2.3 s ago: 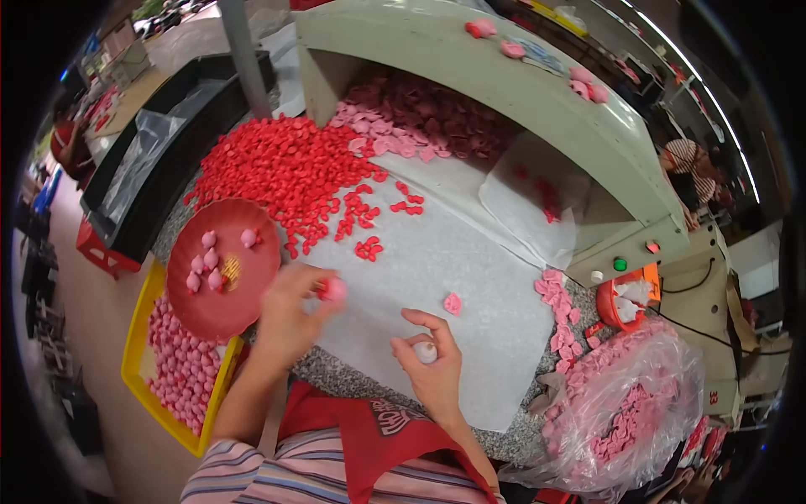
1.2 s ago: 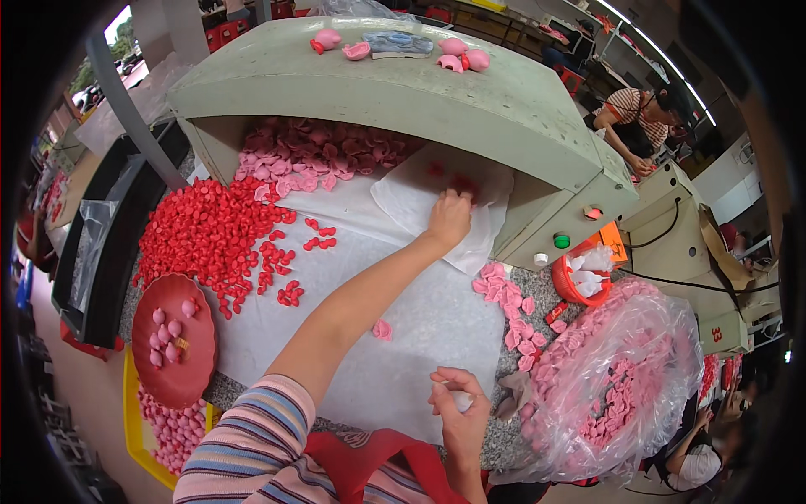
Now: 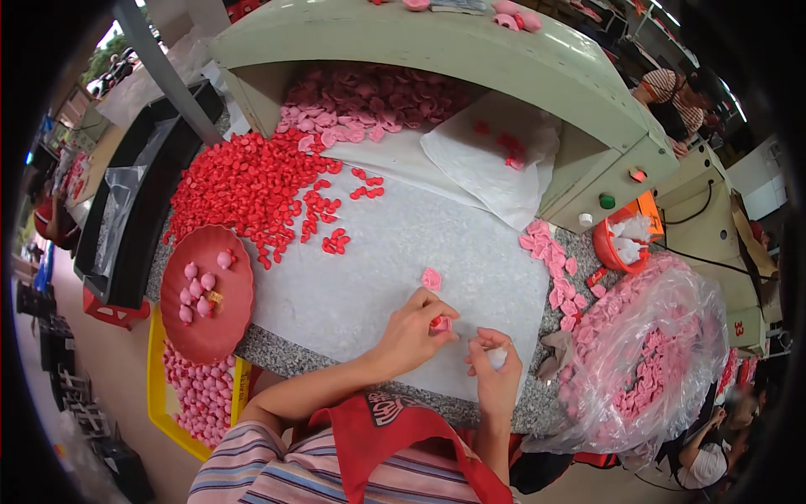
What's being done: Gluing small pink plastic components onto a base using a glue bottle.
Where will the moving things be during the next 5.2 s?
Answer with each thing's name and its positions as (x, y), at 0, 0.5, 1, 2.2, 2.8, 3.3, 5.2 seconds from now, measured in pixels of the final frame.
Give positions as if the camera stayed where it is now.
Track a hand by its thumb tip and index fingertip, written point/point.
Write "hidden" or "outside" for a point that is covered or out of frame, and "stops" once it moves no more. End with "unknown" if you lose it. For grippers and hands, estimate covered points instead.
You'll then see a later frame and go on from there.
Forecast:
white glue bottle: (495, 358) (514, 346) (478, 402) (474, 401) (477, 403) (478, 403) (491, 396)
left hand: (446, 333)/(446, 308) (418, 305)/(444, 288) (419, 328)/(436, 293) (419, 343)/(437, 306) stops
right hand: (470, 344)/(477, 331) (496, 353)/(520, 326) (460, 397)/(483, 380) (452, 395)/(475, 374) (456, 395)/(476, 377) (454, 395)/(478, 376) (473, 383)/(494, 370)

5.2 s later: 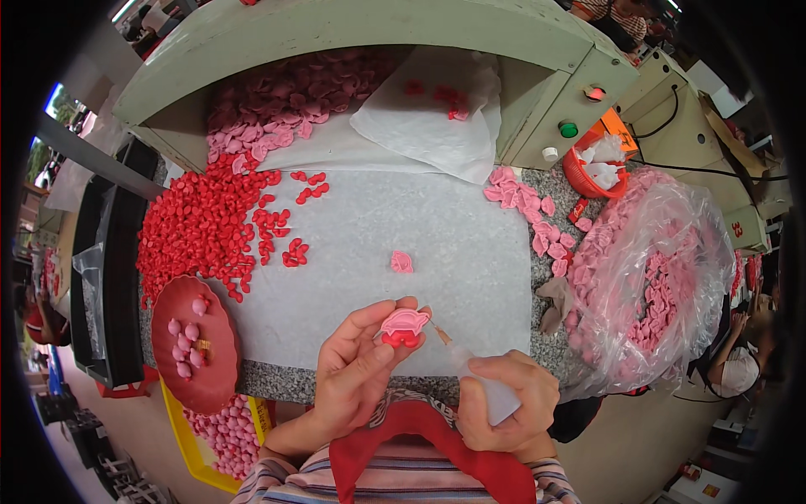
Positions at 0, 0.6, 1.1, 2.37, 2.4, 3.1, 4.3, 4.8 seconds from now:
white glue bottle: (486, 387) (474, 395) (475, 398) (501, 363) (504, 345) (500, 250) (467, 364) (460, 376)
pink toy base with red feet: hidden hidden hidden (391, 320) (388, 319) (390, 313) (412, 327) (414, 332)
pink plastic half shell: hidden hidden hidden hidden hidden (465, 255) (426, 330) (421, 333)
right hand: (464, 376)/(481, 360) (453, 384)/(465, 370) (454, 388)/(467, 372) (485, 364)/(493, 333) (492, 351)/(497, 316) (469, 252)/(471, 254) (425, 344)/(431, 319) (426, 339)/(431, 324)

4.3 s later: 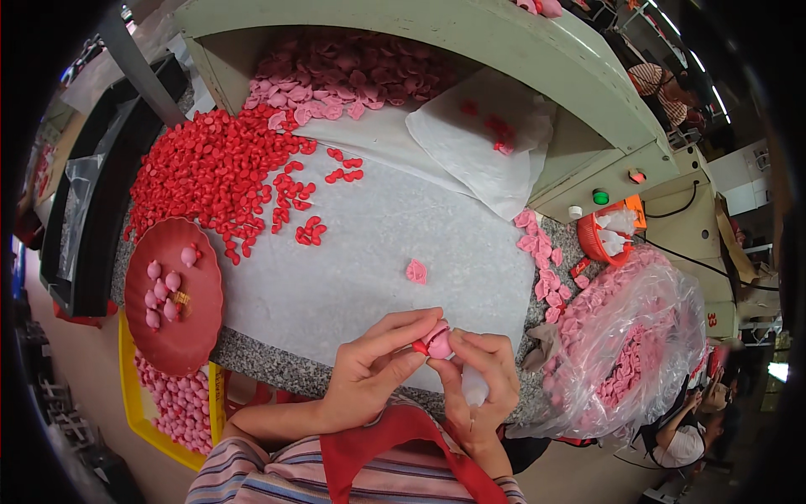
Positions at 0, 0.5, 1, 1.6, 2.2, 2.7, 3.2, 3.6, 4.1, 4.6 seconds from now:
white glue bottle: (474, 384) (466, 395) (456, 400) (445, 397) (472, 388) (484, 362) (475, 351) (463, 359) (463, 369) (469, 377)
pink toy base with red feet: (431, 339) (432, 344) (436, 340) (439, 334) (440, 343) (439, 337) (425, 335) (433, 316) (439, 326) (440, 337)
pink plastic half shell: (441, 345) (440, 347) (440, 346) (441, 339) (439, 347) (439, 339) (424, 336) (429, 313) (433, 325) (434, 334)
left hand: (415, 357)/(434, 316) (419, 361)/(443, 326) (422, 355)/(441, 330) (427, 346)/(441, 326) (418, 352)/(436, 335) (415, 334)/(435, 317) (427, 356)/(436, 312) (413, 304)/(431, 293) (410, 317)/(437, 295) (421, 337)/(442, 306)
right hand: (433, 358)/(452, 336) (436, 353)/(453, 341) (434, 351)/(451, 344) (435, 348)/(448, 342) (434, 354)/(464, 349) (428, 355)/(461, 342) (428, 351)/(450, 333) (422, 337)/(455, 329) (432, 338)/(463, 332) (433, 348)/(465, 343)

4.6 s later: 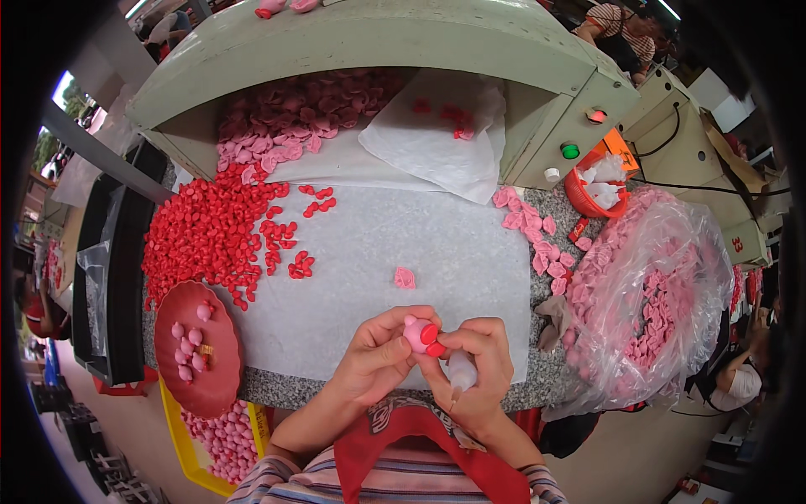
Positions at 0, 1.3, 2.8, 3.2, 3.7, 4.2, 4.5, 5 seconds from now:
white glue bottle: (461, 370) (461, 361) (474, 354) (446, 356) (430, 321) (484, 341) (500, 344) (470, 336)
pink toy base with red feet: (423, 336) (406, 324) (411, 335) (392, 340) (198, 328) (205, 337) stops
pink plastic half shell: (417, 335) (403, 331) (407, 336) (392, 340) (198, 328) (205, 337) stops
pink toy base with red feet: (421, 107) (421, 107) (421, 107) (421, 107) (421, 107) (414, 164) (409, 210) (399, 305)
left hand: (402, 340)/(422, 307) (388, 337)/(408, 310) (421, 356)/(422, 314) (404, 350)/(396, 308) (206, 327)/(194, 314) (416, 99)/(406, 94) (401, 97)/(390, 93) (385, 295)/(395, 282)
right hand: (422, 349)/(447, 338) (412, 345)/(428, 337) (426, 357)/(444, 328) (399, 351)/(403, 334) (395, 321)/(400, 296) (447, 334)/(452, 315) (470, 330)/(471, 319) (447, 338)/(463, 303)

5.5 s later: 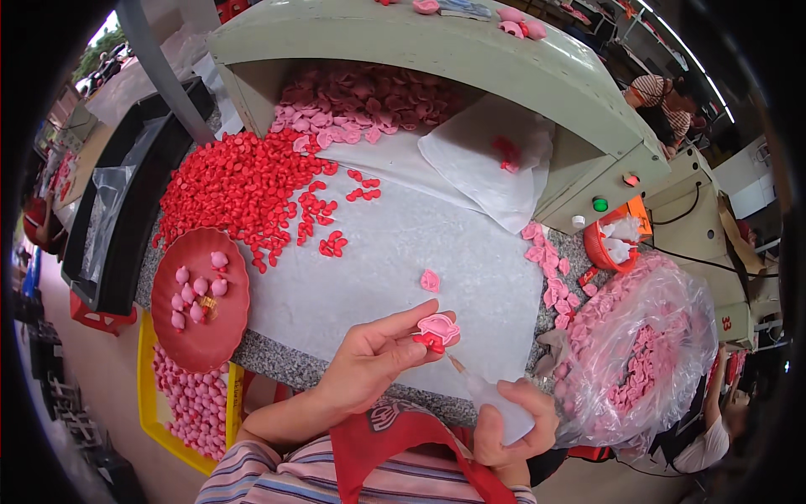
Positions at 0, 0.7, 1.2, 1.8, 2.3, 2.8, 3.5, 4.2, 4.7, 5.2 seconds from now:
white glue bottle: (500, 409) (484, 405) (483, 403) (486, 402) (490, 402) (487, 403) (493, 399) (501, 396) (488, 398) (500, 402)
pink toy base with red feet: (436, 333) (443, 331) (449, 332) (454, 335) (462, 334) (458, 334) (461, 333) (460, 328) (461, 332) (457, 323)
left hand: (421, 345)/(433, 300) (427, 353)/(439, 309) (426, 355)/(440, 312) (427, 354)/(443, 316) (428, 354)/(445, 316) (427, 355)/(444, 315) (424, 358)/(437, 315) (420, 353)/(428, 308) (423, 357)/(434, 314) (418, 347)/(430, 302)
right hand: (481, 400)/(508, 380) (463, 396)/(484, 383) (461, 395)/(484, 379) (464, 391)/(487, 375) (467, 390)/(488, 373) (469, 393)/(487, 380) (474, 383)/(496, 368) (480, 381)/(502, 370) (464, 383)/(487, 369) (482, 385)/(503, 373)

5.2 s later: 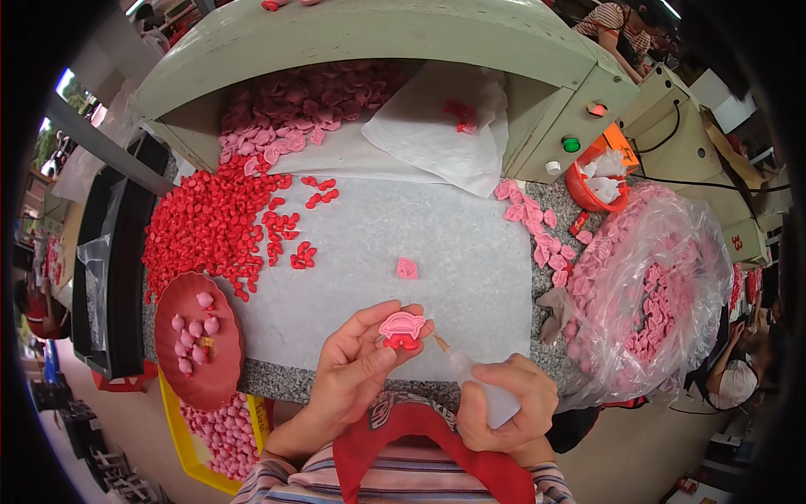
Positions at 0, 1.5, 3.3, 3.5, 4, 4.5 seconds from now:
white glue bottle: (487, 394) (470, 396) (530, 228) (514, 214) (518, 271) (495, 274)
right hand: (467, 378)/(482, 365) (450, 382)/(464, 370) (508, 232)/(522, 227) (507, 220)/(523, 212) (501, 269)/(500, 259) (473, 277)/(489, 266)

